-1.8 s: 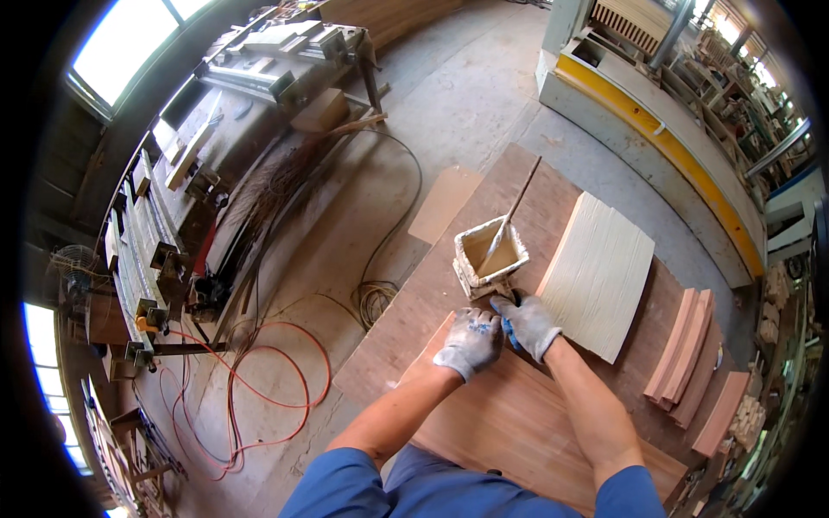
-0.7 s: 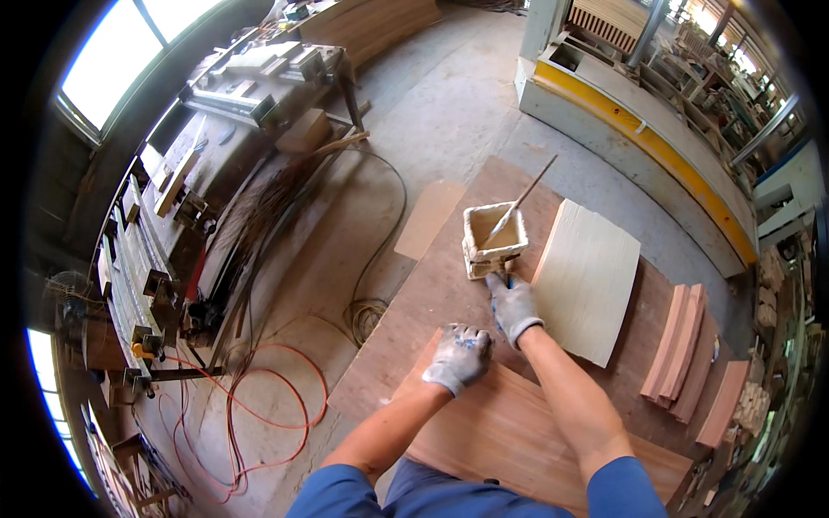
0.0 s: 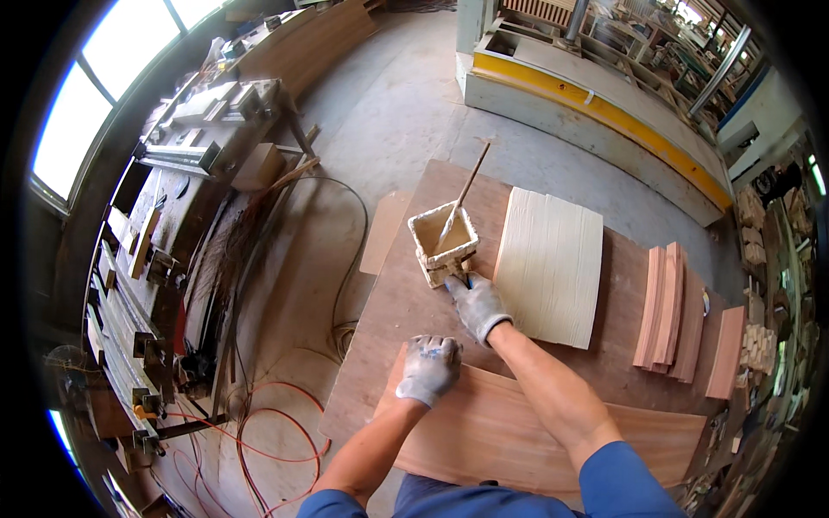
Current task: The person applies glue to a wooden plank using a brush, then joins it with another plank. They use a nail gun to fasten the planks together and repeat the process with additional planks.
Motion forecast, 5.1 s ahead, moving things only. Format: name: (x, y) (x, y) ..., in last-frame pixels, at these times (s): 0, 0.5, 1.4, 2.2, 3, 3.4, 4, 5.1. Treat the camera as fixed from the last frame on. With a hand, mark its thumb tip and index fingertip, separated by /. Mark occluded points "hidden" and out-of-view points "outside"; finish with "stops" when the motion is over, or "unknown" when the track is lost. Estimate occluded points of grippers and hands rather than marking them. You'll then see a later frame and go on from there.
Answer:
long reddish wooden plank: (531, 484) (531, 484) (531, 484) (531, 484) (531, 484) (531, 484) (555, 463) (515, 461)
long reddish wooden plank: (531, 466) (531, 466) (531, 466) (531, 466) (531, 466) (531, 466) (575, 448) (601, 448)
bunch of long reddish planks: (518, 417) (518, 417) (518, 417) (518, 417) (518, 417) (518, 417) (600, 413) (569, 394)
left hand: (457, 347)/(452, 350) (446, 347)/(442, 350) (449, 337)/(439, 340) (446, 374)/(431, 341) (484, 448)/(474, 420) (482, 445)/(468, 422) (530, 463)/(527, 440) (559, 457)/(567, 431)
right hand: (448, 277)/(457, 284) (431, 273)/(443, 285) (507, 358)/(526, 343) (573, 489)/(600, 473) (599, 486)/(619, 472) (670, 466)/(678, 465) (668, 460)/(670, 457) (672, 444)/(668, 449)

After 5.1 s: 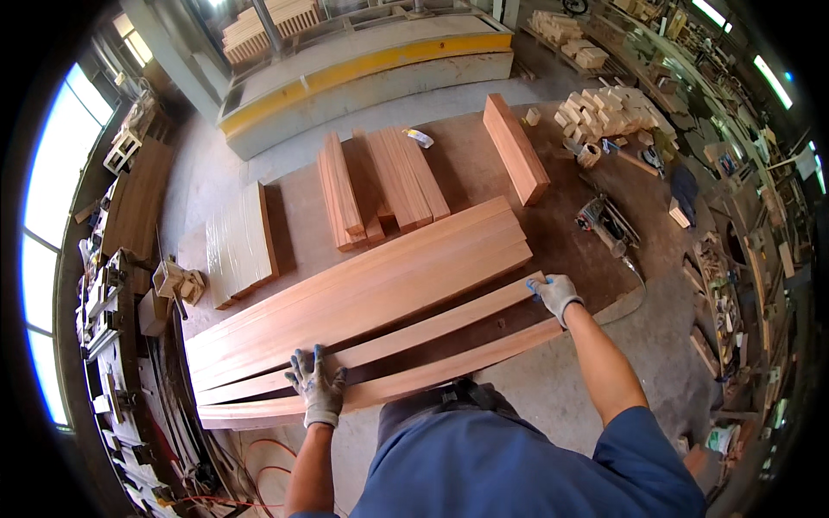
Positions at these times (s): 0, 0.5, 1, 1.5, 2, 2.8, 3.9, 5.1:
long reddish wooden plank: (389, 344) (354, 361) (385, 340) stops
short glue-coated wooden plank: (260, 229) (260, 229) (259, 233) (266, 217) (269, 217) (381, 210) (498, 379) (488, 353)
left hand: (342, 373)/(318, 347) (337, 363)/(313, 344) (288, 284)/(282, 286) (309, 263)/(296, 266) (303, 253)/(275, 259) (372, 320)/(378, 304) (528, 384)/(531, 344) (482, 371)/(478, 343)
right hand: (529, 283)/(536, 292) (539, 285)/(550, 275) (485, 328)/(508, 299) (488, 334)/(511, 302) (477, 339)/(506, 306) (424, 288)/(426, 282) (556, 379)/(557, 355) (574, 333)/(573, 299)

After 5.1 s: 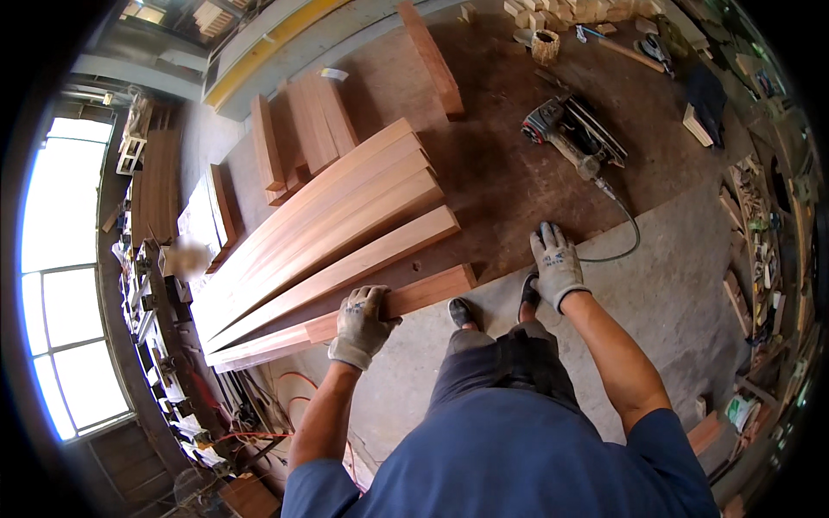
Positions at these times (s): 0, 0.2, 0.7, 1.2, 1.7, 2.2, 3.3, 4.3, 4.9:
grey and red pneumatic nail gun: (570, 133) (570, 133) (570, 133) (570, 133) (570, 133) (562, 129) (540, 259) (524, 263) (523, 261)
left hand: (397, 319)/(388, 290) (397, 319)/(388, 290) (458, 302)/(450, 255) (457, 284)/(455, 263) (461, 291)/(455, 258) stops
right hand: (538, 275)/(535, 232) (538, 274)/(535, 232) (537, 274)/(535, 232) (537, 270)/(533, 234) (557, 173)/(566, 136) (568, 158)/(572, 126) (549, 291)/(543, 275) (535, 287)/(527, 272) (540, 294)/(528, 273)

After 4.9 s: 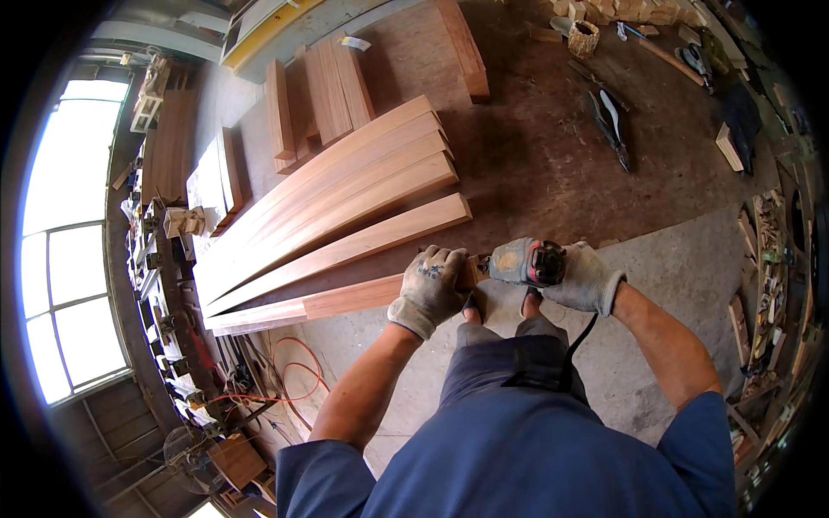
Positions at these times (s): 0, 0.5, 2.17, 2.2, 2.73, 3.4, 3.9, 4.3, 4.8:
short glue-coated wooden plank: (392, 289) (393, 289) (412, 276) (414, 276) (423, 272) (430, 269) stops
grey and red pneumatic nail gun: (534, 263) (534, 270) (296, 294) (292, 293) (243, 287) (238, 308) (248, 312) (245, 319) (244, 321)
left hand: (469, 279)/(464, 253) (468, 280)/(464, 252) (381, 281)/(385, 270) (383, 281)/(386, 271) (384, 279)/(387, 274) (388, 277)/(391, 271) stops
right hand: (546, 297)/(537, 273) (547, 299)/(538, 280) (349, 300)/(349, 271) (344, 301)/(345, 271) (285, 285)/(286, 260) (269, 300)/(282, 282) (282, 302)/(291, 288) (277, 307)/(285, 291) (277, 309)/(286, 292)

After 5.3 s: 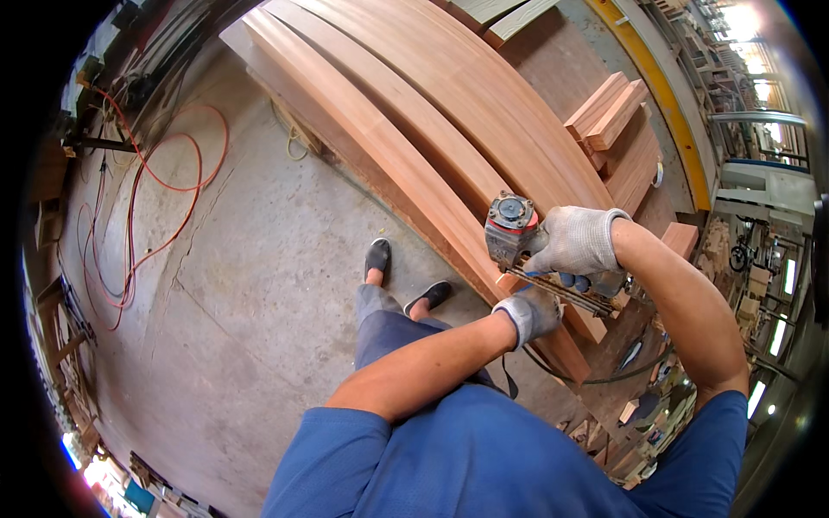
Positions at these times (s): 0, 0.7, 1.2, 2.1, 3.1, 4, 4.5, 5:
short glue-coated wooden plank: (521, 18) (521, 18) (521, 18) (521, 18) (523, 17) (531, 33) (655, 206) (617, 291)
grey and red pneumatic nail gun: (528, 246) (526, 250) (601, 260) (596, 350) (606, 360) stops
left hand: (554, 313)/(546, 309) (556, 298)/(561, 285) (540, 308)/(540, 305) (511, 294)/(526, 284) (505, 69)/(487, 45) (526, 54)/(520, 59) (600, 287)/(593, 268) (586, 350)/(618, 336)
right hand: (534, 271)/(537, 269) (524, 281)/(546, 265) (589, 292)/(591, 276) (583, 359)/(596, 355) (540, 303)/(558, 301) (535, 298)/(553, 301) (624, 288)/(614, 270) (609, 361)/(635, 352)

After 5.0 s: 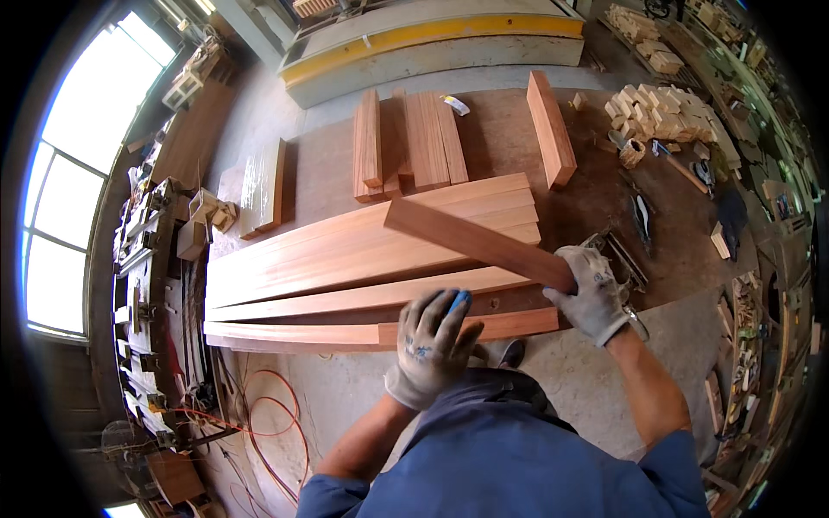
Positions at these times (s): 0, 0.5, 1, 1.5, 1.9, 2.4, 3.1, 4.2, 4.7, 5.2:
short glue-coated wooden plank: (479, 242) (454, 277) (459, 281) (459, 283) (465, 280) (461, 280) (466, 279) stops
grey and red pneumatic nail gun: (615, 262) (615, 262) (615, 262) (615, 262) (615, 262) (615, 262) (607, 257) (603, 245) stops
left hand: (475, 325)/(468, 292) (454, 293)/(454, 262) (447, 298)/(445, 271) (443, 298)/(442, 274) (450, 300)/(450, 262) (516, 285)/(520, 255) (521, 284)/(525, 257) (528, 282)/(532, 256) stops
right hand: (553, 289)/(561, 254) (526, 280)/(522, 255) (536, 281)/(531, 260) (535, 281)/(530, 263) (542, 278)/(541, 256) (594, 297)/(606, 268) (593, 288)/(598, 258) (590, 277)/(585, 270) stops

